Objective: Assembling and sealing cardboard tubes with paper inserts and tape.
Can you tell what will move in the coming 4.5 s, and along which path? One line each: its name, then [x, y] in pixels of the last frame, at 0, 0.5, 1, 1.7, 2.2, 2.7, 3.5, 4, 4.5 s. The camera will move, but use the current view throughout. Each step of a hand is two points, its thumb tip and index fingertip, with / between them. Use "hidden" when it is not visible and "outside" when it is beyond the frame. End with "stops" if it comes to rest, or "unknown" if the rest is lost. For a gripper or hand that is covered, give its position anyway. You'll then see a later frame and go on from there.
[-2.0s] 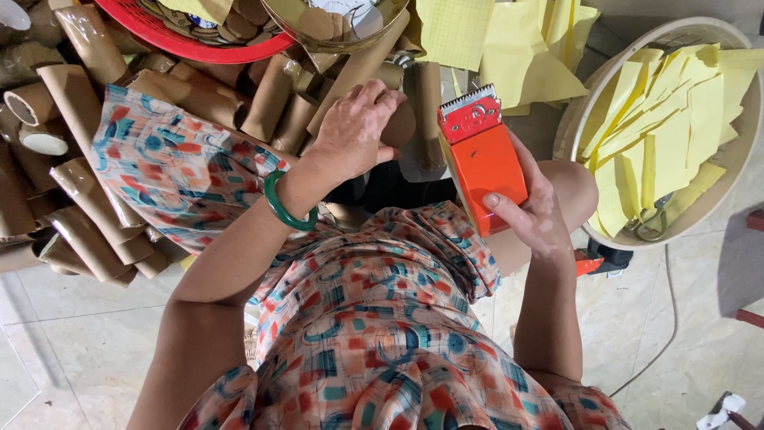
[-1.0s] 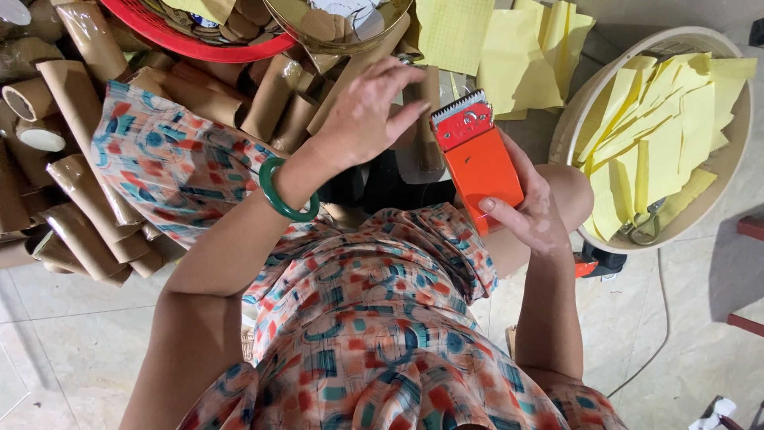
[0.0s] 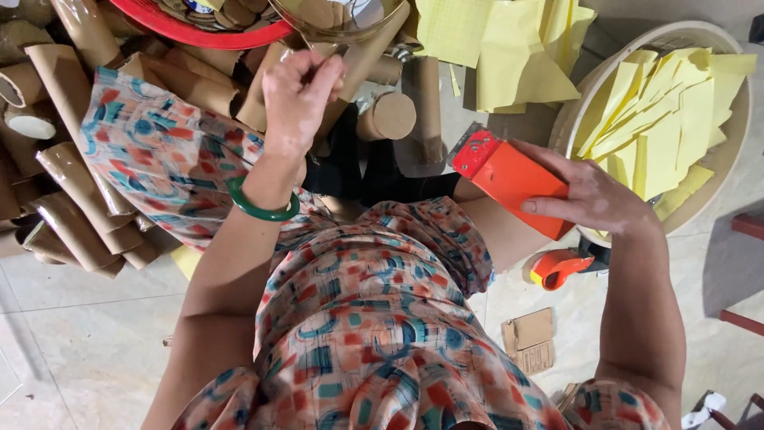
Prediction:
orange tape dispenser: [511, 179] [475, 170] [466, 170] [461, 174] [503, 191] [494, 185] [507, 197] [453, 176] [444, 168]
long capped cardboard tube with white label: [386, 118] [386, 118] [386, 118] [392, 135] [396, 135] [395, 130] [395, 131] [394, 135] [386, 123]
left hand: [338, 59]/[342, 66] [329, 72]/[333, 80] [354, 86]/[358, 92] [411, 156]/[414, 113] [403, 164]/[415, 115] [404, 164]/[413, 106] [403, 162]/[413, 111] [402, 175]/[412, 115] [408, 119]/[384, 93]
right hand: [523, 208]/[516, 144] [476, 198]/[476, 141] [469, 200]/[476, 146] [461, 199]/[460, 142] [508, 219]/[499, 158] [500, 212]/[492, 155] [528, 226]/[507, 159] [457, 204]/[448, 157] [433, 205]/[439, 141]

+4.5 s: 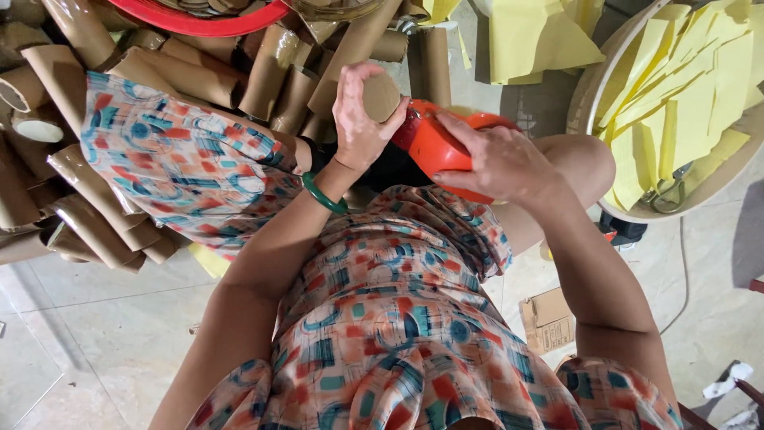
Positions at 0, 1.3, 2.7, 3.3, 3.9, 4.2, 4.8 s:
orange tape dispenser: [444, 146] [473, 133] [496, 158] [451, 133] [435, 126] [430, 124] [435, 105]
long capped cardboard tube with white label: [380, 100] [383, 97] [378, 97] [378, 97] [376, 68] [351, 44] [373, 46]
left hand: [404, 95]/[376, 67] [390, 138]/[402, 72] [331, 48]/[327, 59] [353, 64]/[351, 67] [404, 66]/[382, 42] [370, 26]/[361, 23] [392, 33]/[379, 26]
right hand: [433, 186]/[438, 116] [483, 166]/[486, 95] [506, 186]/[495, 117] [455, 158]/[455, 101] [434, 151]/[440, 89] [433, 151]/[444, 89] [422, 128]/[434, 65]

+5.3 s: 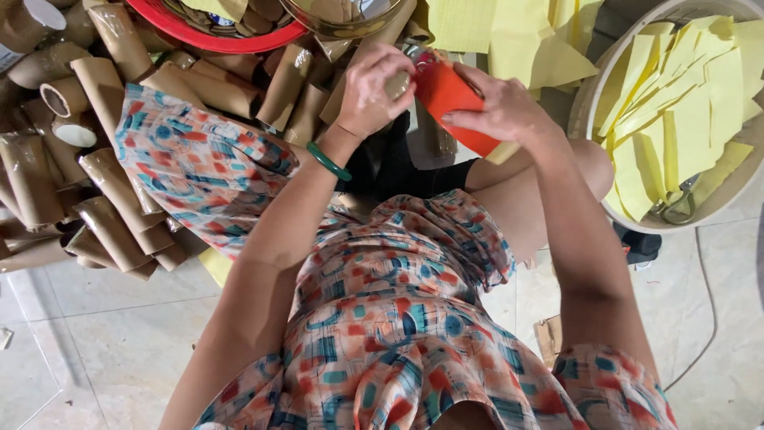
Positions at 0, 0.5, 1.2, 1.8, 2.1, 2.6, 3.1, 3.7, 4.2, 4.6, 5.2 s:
orange tape dispenser: [456, 105] [450, 111] [448, 105] [459, 93] [466, 84] [466, 56] [488, 51] [479, 63] [483, 72] [490, 90] [490, 88]
long capped cardboard tube with white label: [396, 86] [384, 84] [383, 99] [406, 76] [409, 66] [402, 39] [394, 42] [396, 53] [399, 48] [410, 59] [436, 68]
left hand: [404, 72]/[402, 68] [411, 91]/[387, 58] [413, 106]/[378, 80] [422, 78]/[411, 49] [419, 86]/[412, 35] [417, 40]/[407, 18] [406, 53]/[400, 5] [402, 66]/[394, 16] [412, 67]/[398, 6] [426, 64]/[423, 30] [461, 76]/[451, 37]
right hand: [441, 127]/[453, 67] [462, 117]/[460, 87] [452, 126]/[458, 88] [460, 112]/[471, 75] [465, 102]/[478, 68] [465, 70]/[473, 37] [487, 57]/[498, 26] [476, 73]/[492, 35] [479, 86]/[498, 39] [485, 108]/[504, 70] [485, 103]/[501, 71]

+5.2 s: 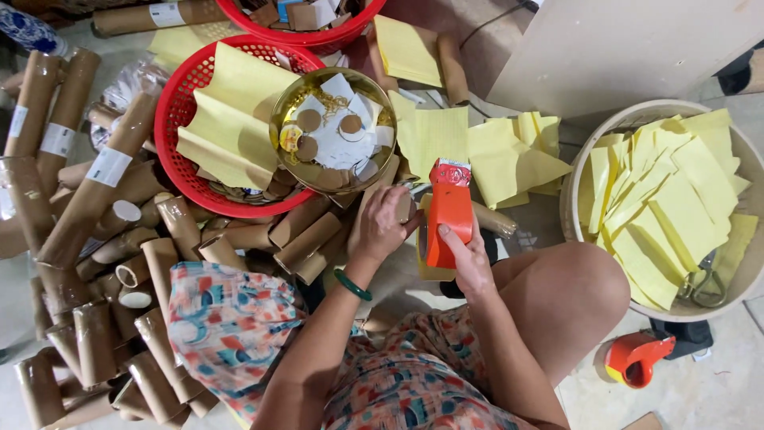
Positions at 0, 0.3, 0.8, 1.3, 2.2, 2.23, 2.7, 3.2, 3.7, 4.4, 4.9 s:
orange tape dispenser: [448, 217] [447, 220] [446, 218] [445, 217] [465, 214] [466, 214] [479, 212] [482, 214] [483, 212] [449, 221] [459, 218]
long capped cardboard tube with white label: [401, 209] [405, 207] [404, 205] [404, 204] [391, 165] [394, 165] [405, 129] [428, 138] hidden hidden hidden
long plain cardboard tube: [380, 183] [380, 183] [380, 183] [380, 183] [380, 183] [380, 183] [380, 183] [380, 183] [380, 183] [374, 203] [373, 183]
left hand: [422, 212]/[406, 188] [420, 210]/[408, 187] [419, 206]/[407, 183] [418, 208]/[407, 183] [383, 194]/[354, 166] [381, 192]/[355, 169] [332, 176]/[351, 184] [369, 197]/[379, 196] [349, 190]/[331, 157] [365, 230]/[359, 218] [392, 215]/[382, 190]
right hand: [443, 229]/[455, 204] [442, 230]/[457, 205] [440, 230]/[456, 205] [439, 228]/[456, 202] [466, 217]/[476, 200] [467, 217]/[476, 200] [481, 214]/[495, 198] [477, 217]/[491, 201] [482, 219]/[496, 202] [444, 232]/[459, 215] [449, 236]/[470, 215]

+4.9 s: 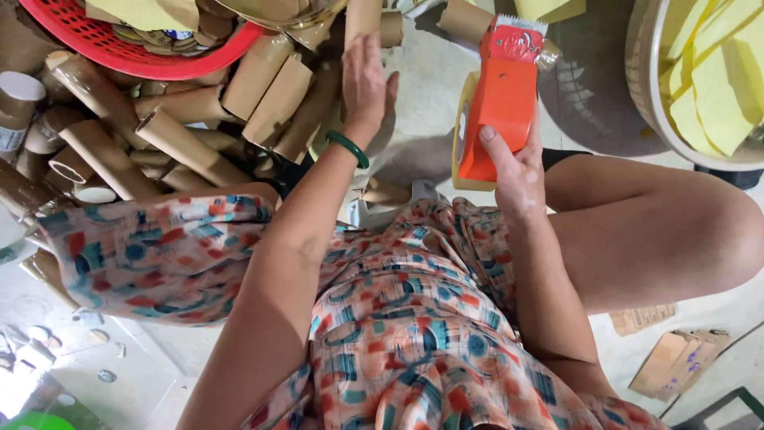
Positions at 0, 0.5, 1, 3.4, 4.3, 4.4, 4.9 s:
orange tape dispenser: [501, 102] [504, 117] [500, 123] [488, 112] [476, 119] [477, 120] [462, 145]
long plain cardboard tube: [362, 26] [365, 34] [385, 78] [362, 89] stops
left hand: [393, 76]/[377, 37] [367, 69]/[340, 32] [395, 119]/[363, 77] unknown
right hand: [485, 135]/[517, 93] [489, 140]/[519, 97] [493, 139]/[514, 103] [475, 138]/[502, 86] [466, 146]/[486, 98] [466, 147]/[485, 99] [458, 192]/[481, 113]

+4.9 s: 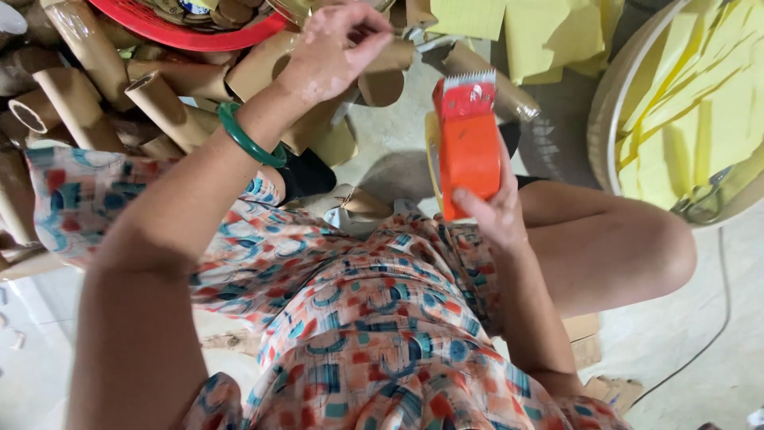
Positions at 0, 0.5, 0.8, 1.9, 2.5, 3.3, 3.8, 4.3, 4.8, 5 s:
orange tape dispenser: [467, 148] [427, 204] [423, 210] [427, 170] [419, 161] [452, 165] [451, 171] [448, 174] [433, 152] [433, 159]
long plain cardboard tube: [377, 91] [377, 91] [377, 91] [377, 91] [373, 90] [387, 103] [385, 100] [383, 97] stops
round cardboard disc: [382, 86] [382, 86] [382, 86] [382, 86] [379, 84] [393, 99] [392, 95] [391, 91] stops
left hand: [387, 36]/[385, 31] [411, 132]/[405, 144] [401, 137]/[398, 144] [346, 24]/[336, 25] [407, 110]/[374, 56] [386, 141]/[406, 62] [413, 88]/[407, 65] [386, 83]/[392, 92] [370, 54]/[369, 57] [377, 63]/[355, 34]
right hand: [458, 189]/[486, 124] [432, 261]/[449, 176] [436, 272]/[438, 188] [426, 205]/[446, 146] [412, 182]/[435, 127] [457, 202]/[470, 143] [470, 224]/[476, 146] [468, 228]/[469, 150] [435, 184]/[449, 130] [432, 188]/[448, 132]

